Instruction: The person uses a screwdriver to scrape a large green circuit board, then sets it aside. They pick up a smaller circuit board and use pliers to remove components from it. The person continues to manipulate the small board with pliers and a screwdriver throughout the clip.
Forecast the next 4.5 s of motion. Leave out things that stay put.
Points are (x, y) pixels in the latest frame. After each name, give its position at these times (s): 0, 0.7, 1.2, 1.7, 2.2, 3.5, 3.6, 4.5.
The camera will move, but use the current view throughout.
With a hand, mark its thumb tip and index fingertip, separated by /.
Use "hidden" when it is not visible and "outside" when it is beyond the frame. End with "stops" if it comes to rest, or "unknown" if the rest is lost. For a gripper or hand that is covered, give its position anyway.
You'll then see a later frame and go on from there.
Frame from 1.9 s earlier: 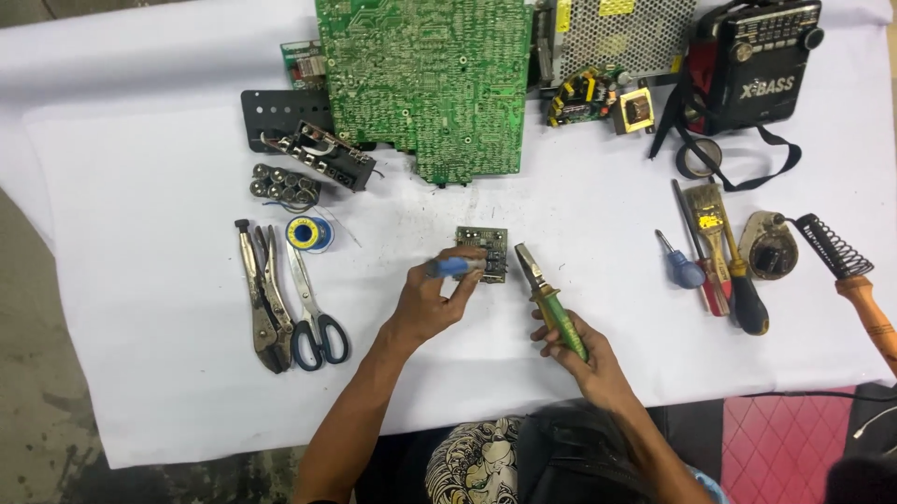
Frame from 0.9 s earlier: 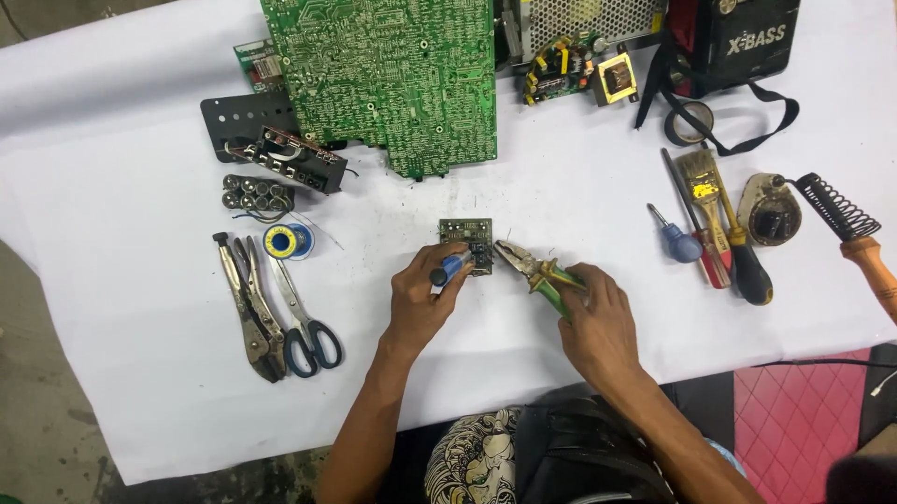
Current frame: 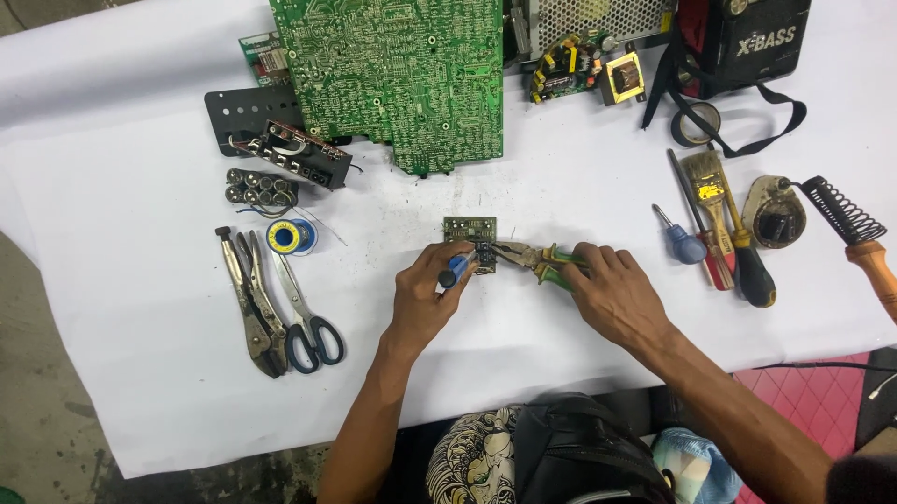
green-handled pliers: (548, 262) (554, 259) (549, 244) (539, 228) (550, 236) (547, 239) (547, 241) (543, 299)
right hand: (578, 285)/(570, 273) (587, 280)/(567, 264) (589, 250)/(572, 247) (577, 218)/(567, 223) (586, 237)/(572, 235) (580, 260)/(566, 247) (578, 263)/(565, 249) (567, 320)/(554, 309)

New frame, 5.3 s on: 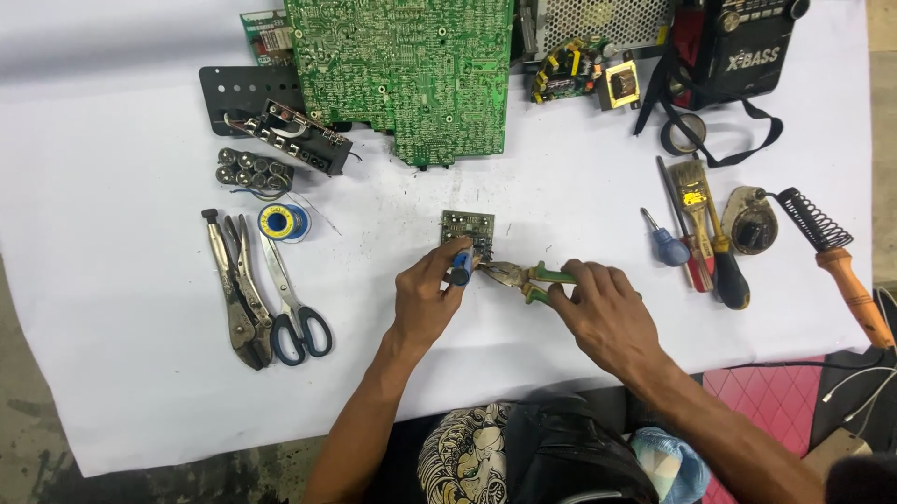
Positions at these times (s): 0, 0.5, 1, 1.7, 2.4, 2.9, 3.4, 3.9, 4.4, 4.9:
green-handled pliers: (535, 283) (534, 283) (545, 266) (519, 224) (512, 219) (498, 218) (489, 228) (489, 214) (498, 216) (518, 224)
blue screwdriver with black cap: (461, 266) (448, 272) (440, 274) (431, 261) (431, 258) (440, 247) (437, 239) (438, 241) (464, 244) (418, 263)
left hand: (472, 261)/(469, 243) (470, 261)/(463, 241) (465, 262)/(459, 245) (455, 252)/(447, 234) (452, 248)/(448, 230) (451, 244)/(446, 225) (455, 243)/(452, 221) (450, 244)/(447, 223) (461, 246)/(458, 223) (447, 250)/(438, 230)
right hand: (573, 289)/(559, 291) (581, 294)/(550, 288) (567, 296)/(555, 274) (551, 235)/(533, 229) (544, 227)/(529, 221) (524, 227)/(515, 216) (518, 233)/(510, 228) (503, 232)/(516, 227) (517, 238)/(526, 235) (553, 239)/(526, 217)

